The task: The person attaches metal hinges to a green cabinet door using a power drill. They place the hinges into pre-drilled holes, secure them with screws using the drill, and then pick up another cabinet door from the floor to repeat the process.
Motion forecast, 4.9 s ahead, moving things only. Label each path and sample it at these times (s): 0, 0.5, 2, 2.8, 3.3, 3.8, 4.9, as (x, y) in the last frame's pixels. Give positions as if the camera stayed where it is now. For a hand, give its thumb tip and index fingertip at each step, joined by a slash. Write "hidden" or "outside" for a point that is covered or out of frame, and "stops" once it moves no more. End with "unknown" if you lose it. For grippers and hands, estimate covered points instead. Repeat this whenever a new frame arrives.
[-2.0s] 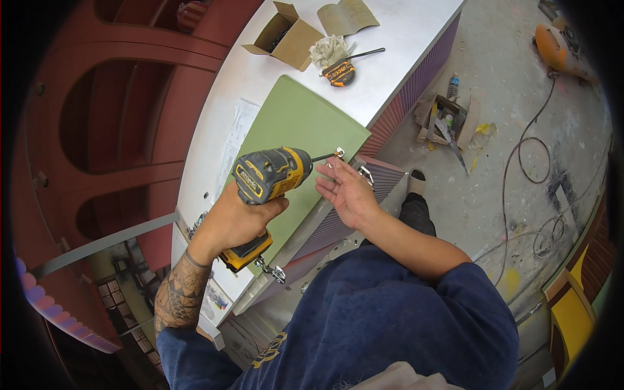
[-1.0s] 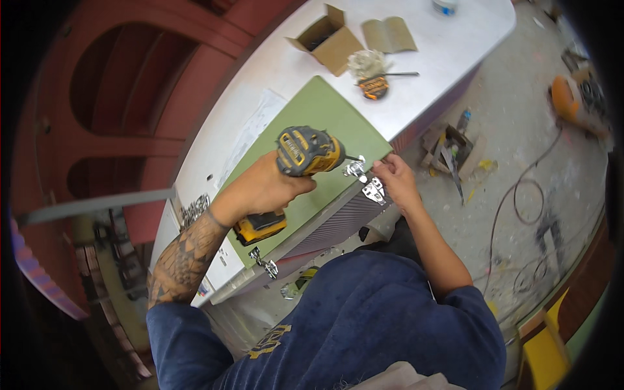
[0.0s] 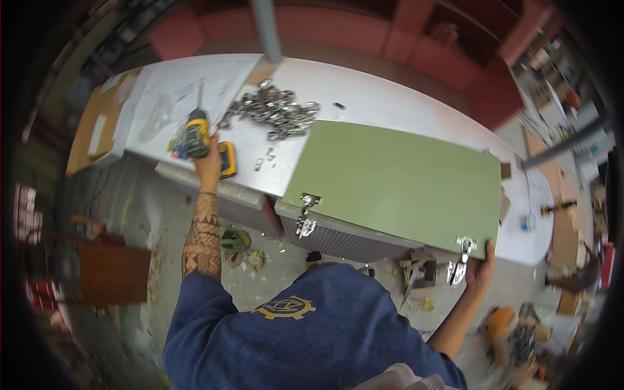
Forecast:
green cabinet door with two hinges: (400, 185) (409, 169) outside (152, 386) outside outside outside
left hand: (218, 132)/(216, 133) (220, 128)/(215, 125) (229, 356)/(215, 348) (187, 385)/(183, 382) outside outside outside
right hand: (493, 239)/(486, 228) (524, 234)/(540, 203) unknown

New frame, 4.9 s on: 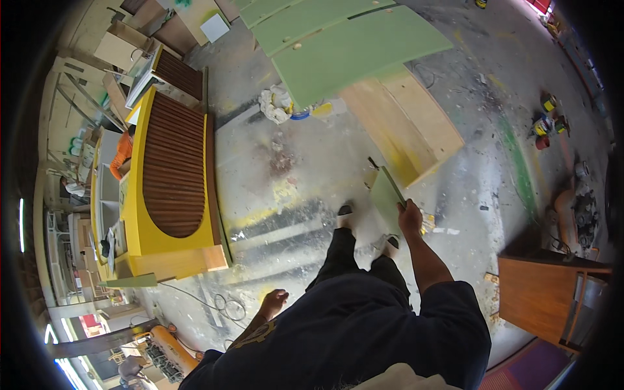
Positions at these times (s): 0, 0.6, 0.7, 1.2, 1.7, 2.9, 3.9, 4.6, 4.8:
green cabinet door with two hinges: (387, 198) (388, 179) (388, 180) (390, 174) (386, 175) (386, 175) hidden hidden hidden
green cabinet door with round holes: (359, 53) (359, 53) (359, 53) (347, 51) (357, 49) (444, 344) outside outside outside
left hand: (288, 294)/(286, 291) (275, 135)/(281, 135) (281, 115)/(289, 116) (291, 85)/(302, 84) (300, 87)/(311, 79) (451, 243)/(457, 238) outside outside outside
right hand: (397, 201)/(404, 204) (404, 184)/(410, 181) (404, 185)/(411, 182) (409, 190)/(416, 187) (399, 130)/(393, 126) (423, 364)/(432, 356) outside outside outside

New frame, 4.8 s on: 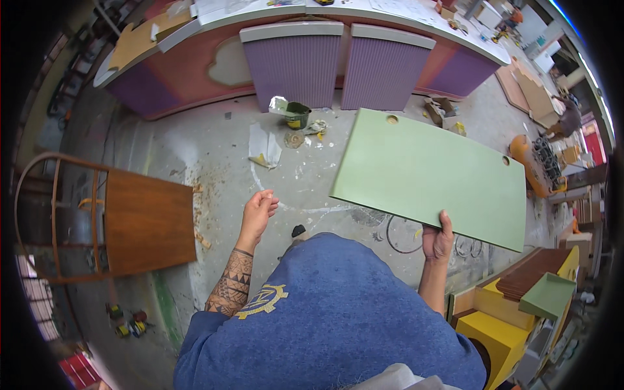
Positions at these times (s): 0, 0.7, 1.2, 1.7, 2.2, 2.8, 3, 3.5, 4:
green cabinet door with round holes: (434, 175) (474, 96) (407, 63) (408, 20) (394, 24) stops
left hand: (269, 193)/(274, 190) (395, 68)/(394, 59) (387, 62)/(392, 63) (394, 13)/(400, 16) (397, 14)/(400, 16) (404, 16)/(404, 18) (399, 14)/(401, 16) (389, 17)/(393, 22) outside/(337, 1)
right hand: (445, 210)/(442, 199) (467, 129)/(469, 126) (442, 43)/(441, 42) (458, 34)/(470, 34) (450, 39)/(454, 45) (451, 35)/(455, 39) (447, 35)/(450, 39) (444, 37)/(447, 41) (438, 34)/(441, 35)

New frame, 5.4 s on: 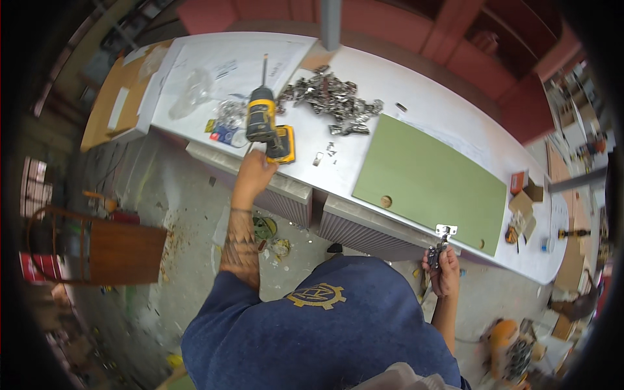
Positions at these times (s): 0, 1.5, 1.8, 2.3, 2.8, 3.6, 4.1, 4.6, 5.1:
yellow and black cordless drill: (267, 125) (267, 125) (267, 125) (267, 125) (267, 125) (266, 125) (390, 190) (472, 252) (470, 254)
metal cabinet hinge: (442, 243) (471, 244) (475, 249) (472, 244) (471, 245) (471, 244) (467, 247) stops
left hand: (277, 161)/(270, 154) (312, 70)/(320, 62) (266, 28)/(266, 32) (267, 43)/(264, 48) (259, 52)/(261, 59) (268, 111)/(259, 100) (340, 167)/(341, 140) (453, 265)/(444, 243) (458, 273)/(453, 264)
right hand: (443, 249)/(439, 244) (476, 245)/(469, 250) (479, 247)/(473, 249) (478, 246)/(471, 250) (476, 244)/(470, 250) (474, 244)/(468, 248) (470, 247)/(460, 255) (464, 251)/(454, 256) (466, 254)/(459, 259)

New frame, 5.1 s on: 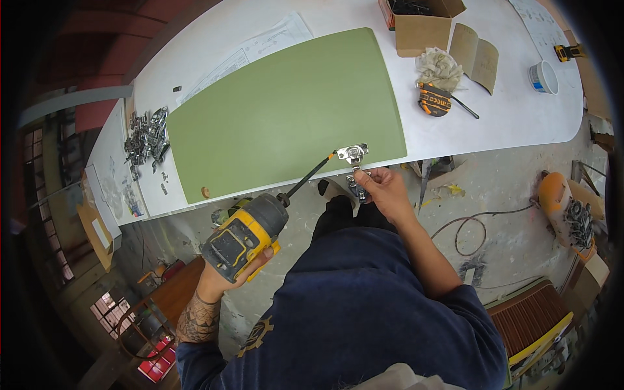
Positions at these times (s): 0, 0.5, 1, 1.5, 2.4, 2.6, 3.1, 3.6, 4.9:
yellow and black cordless drill: (246, 237) (249, 231) (259, 223) (261, 222) (261, 221) (261, 222) (262, 221) (263, 220) (284, 171)
left hand: (272, 250)/(267, 237) (270, 250)/(266, 236) (276, 244)/(272, 231) (276, 243)/(273, 229) (275, 243)/(274, 230) (275, 243)/(274, 230) (275, 242)/(275, 228) (274, 242)/(273, 229) (263, 213)/(268, 196)
right hand: (356, 170)/(358, 178) (356, 171)/(356, 178) (354, 172)/(355, 179) (354, 172)/(354, 179) (354, 172)/(354, 180) (355, 172)/(354, 180) (354, 173)/(353, 180) (353, 173)/(353, 179) (344, 168)/(343, 173)

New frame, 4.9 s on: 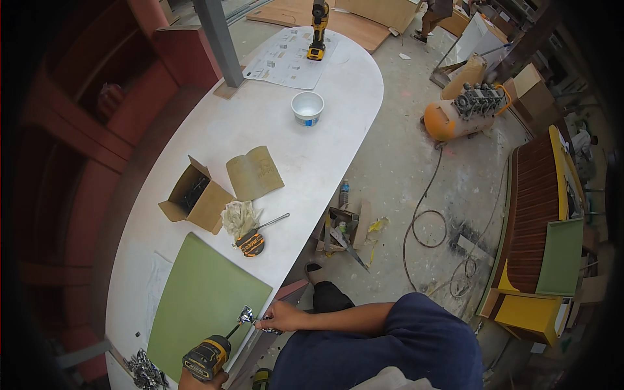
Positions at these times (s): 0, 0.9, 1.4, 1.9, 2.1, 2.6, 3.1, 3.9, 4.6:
yellow and black cordless drill: (207, 358) (208, 386) outside outside outside outside outside (241, 381) (229, 382)
left hand: (227, 381)/(225, 371) outside/(220, 383) outside outside outside outside outside (258, 384)/(253, 379) (247, 387)/(239, 379)
right hand: (256, 322)/(263, 322) (258, 312)/(261, 304) (247, 371)/(244, 367) (192, 389)/(187, 386) (181, 377)/(179, 374) (174, 379)/(173, 378) (209, 354)/(206, 348) (265, 323)/(258, 325) (251, 318)/(244, 317)

